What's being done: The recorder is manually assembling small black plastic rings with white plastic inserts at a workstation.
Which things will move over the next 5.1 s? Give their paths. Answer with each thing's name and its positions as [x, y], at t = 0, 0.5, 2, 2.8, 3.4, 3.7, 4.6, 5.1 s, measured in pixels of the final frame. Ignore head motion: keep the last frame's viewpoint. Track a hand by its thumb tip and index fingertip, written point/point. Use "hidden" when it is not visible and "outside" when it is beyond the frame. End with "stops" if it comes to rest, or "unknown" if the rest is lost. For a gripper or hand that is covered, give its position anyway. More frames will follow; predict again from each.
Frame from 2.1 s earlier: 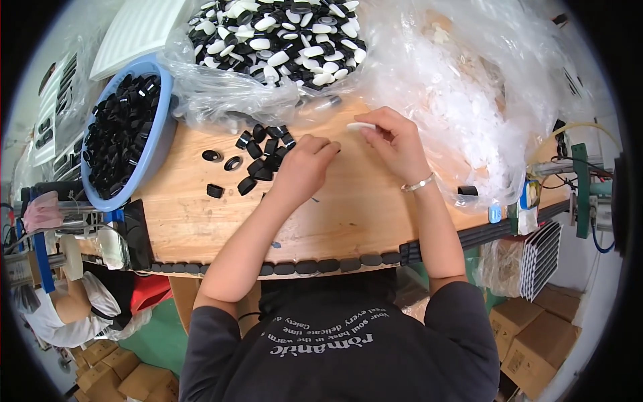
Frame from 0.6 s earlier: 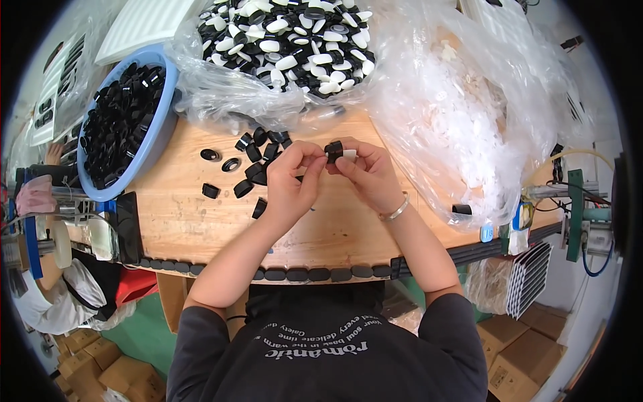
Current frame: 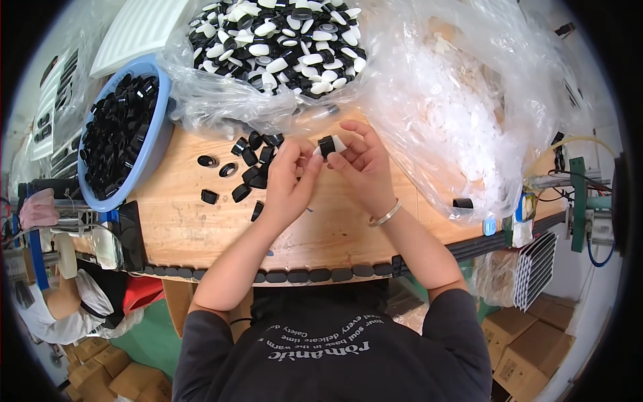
black oval plastic ring: [327, 146] [329, 145] [318, 155] [324, 160] [323, 156] [316, 152] [322, 158] [321, 156]
white oblong plastic insert: [331, 146] [325, 148] [318, 155] [324, 160] [324, 156] [317, 153] [324, 158] [324, 156]
left hand: [313, 155]/[311, 155] [315, 158]/[312, 156] [320, 165]/[316, 137] [326, 167]/[327, 143] [325, 165]/[325, 140] [316, 163]/[310, 138] [317, 167]/[319, 141] [320, 167]/[317, 141]
right hand: [331, 156]/[341, 125] [333, 158]/[344, 135] [374, 225]/[392, 157] [437, 282]/[421, 293] [509, 287]/[485, 294] [397, 151]/[388, 155] [332, 161]/[332, 156] [338, 157]/[338, 151]

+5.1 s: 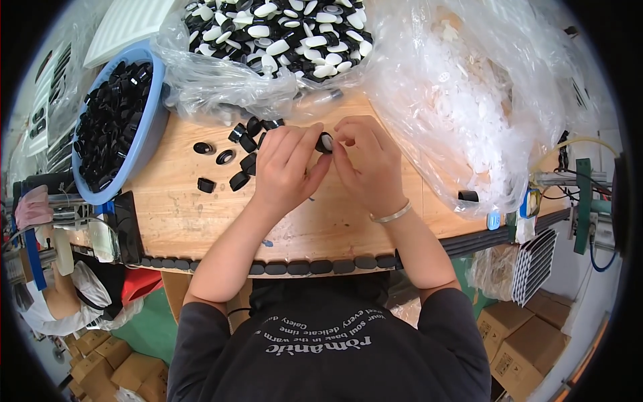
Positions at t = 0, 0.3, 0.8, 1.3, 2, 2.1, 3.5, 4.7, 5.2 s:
black oval plastic ring: [323, 143] [323, 143] [321, 140] [319, 137] [321, 139] [321, 139] [332, 132] [326, 142] [327, 145]
white oblong plastic insert: [327, 143] [326, 143] [324, 141] [321, 137] [323, 139] [323, 139] [318, 138] [308, 143] [308, 143]
left hand: [323, 155]/[320, 127] [323, 153]/[320, 126] [320, 151]/[318, 122] [317, 150]/[315, 120] [318, 150]/[318, 122] [318, 149]/[317, 122] [314, 140]/[316, 140] [313, 148]/[316, 143] [314, 148]/[320, 143]
right hand: [341, 144]/[342, 138] [340, 145]/[338, 140] [337, 150]/[333, 143] [333, 151]/[335, 139] [332, 148]/[330, 140] [332, 148]/[330, 140] [332, 144]/[331, 129] [327, 154]/[331, 144] [328, 155]/[332, 147]

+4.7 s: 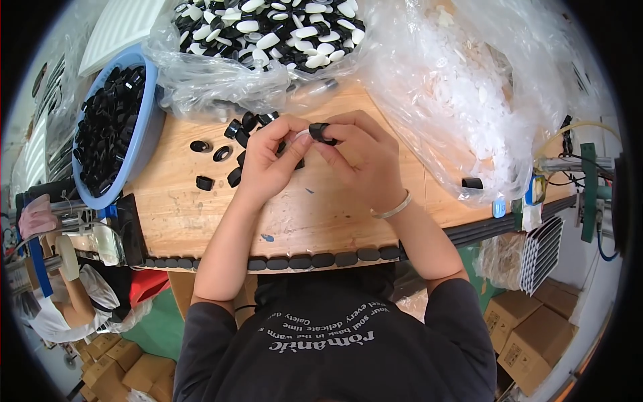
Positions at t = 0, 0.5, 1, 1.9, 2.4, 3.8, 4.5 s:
black oval plastic ring: [321, 133] [322, 135] [323, 134] [315, 143] [320, 136] [327, 148] [326, 141]
white oblong plastic insert: [303, 135] [304, 135] [306, 139] [301, 144] [317, 136] [318, 151] [315, 143]
left hand: [309, 139]/[312, 134] [310, 139]/[316, 134] [312, 143]/[315, 136] [302, 147]/[306, 137] [313, 145]/[310, 120] [326, 165]/[324, 134] [329, 156]/[318, 130]
right hand: [323, 145]/[326, 134] [324, 145]/[327, 136] [322, 148]/[329, 134] [319, 158]/[324, 148] [318, 154]/[329, 135] [480, 150]/[485, 145] [407, 123]/[406, 118]

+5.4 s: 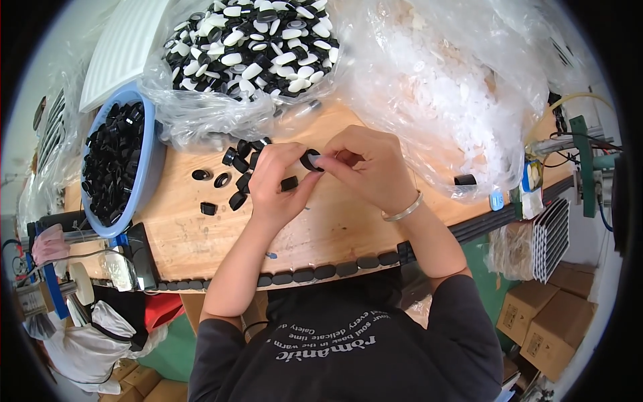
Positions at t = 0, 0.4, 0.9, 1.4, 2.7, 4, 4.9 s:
small translucent plastic insert: [314, 160] [309, 161] [314, 164] hidden [306, 166] [299, 156] hidden
left hand: [318, 171]/[306, 151] [312, 172]/[300, 152] [315, 175]/[306, 154] [313, 173]/[295, 151] [313, 172]/[300, 155] [304, 166]/[288, 141] [317, 172]/[306, 147]
right hand: [324, 160]/[330, 156] [318, 170]/[323, 165] [320, 173]/[324, 170] [316, 177]/[306, 157] [307, 172]/[301, 161] [414, 87]/[410, 83] [324, 154]/[326, 151]

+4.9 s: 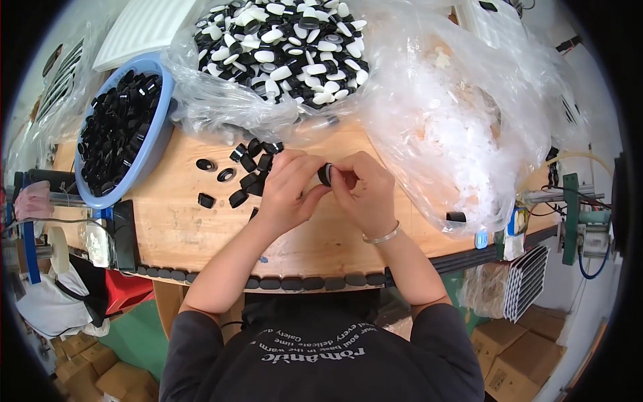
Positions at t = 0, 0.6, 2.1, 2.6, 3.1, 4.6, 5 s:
black oval plastic ring: [327, 175] [331, 180] [369, 167] hidden hidden hidden hidden
left hand: [324, 186]/[321, 160] [326, 191]/[330, 166] [317, 181]/[312, 165] [324, 189]/[322, 176] [337, 199]/[336, 188] [294, 206]/[293, 194] [320, 203]/[314, 194]
right hand: [336, 171]/[338, 168] [329, 180]/[328, 176] [368, 161]/[367, 156] [348, 124]/[351, 112] [354, 140]/[355, 136] [405, 123]/[401, 120] [466, 116]/[477, 122]

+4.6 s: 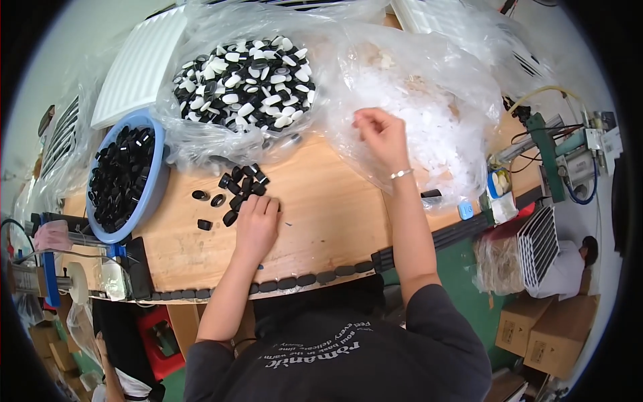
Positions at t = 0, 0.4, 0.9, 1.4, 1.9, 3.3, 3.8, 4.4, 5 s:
black oval plastic ring: hidden [294, 197] [311, 170] [321, 171] [316, 175] [317, 180] [321, 183] stops
white oblong plastic insert: hidden hidden hidden [347, 120] [337, 146] [331, 154] [325, 158] stops
left hand: [280, 214]/[277, 204] [299, 206]/[292, 198] [317, 184]/[311, 177] [324, 183]/[316, 174] [320, 184]/[313, 175] [320, 190]/[316, 173] [324, 191]/[319, 177] stops
right hand: [356, 122]/[353, 120] [423, 103]/[436, 105] [444, 113]/[447, 107] [347, 121]/[344, 107] [337, 139]/[334, 132] [331, 148]/[329, 141] [325, 155]/[323, 148] [324, 157]/[321, 152] [323, 160]/[320, 154]

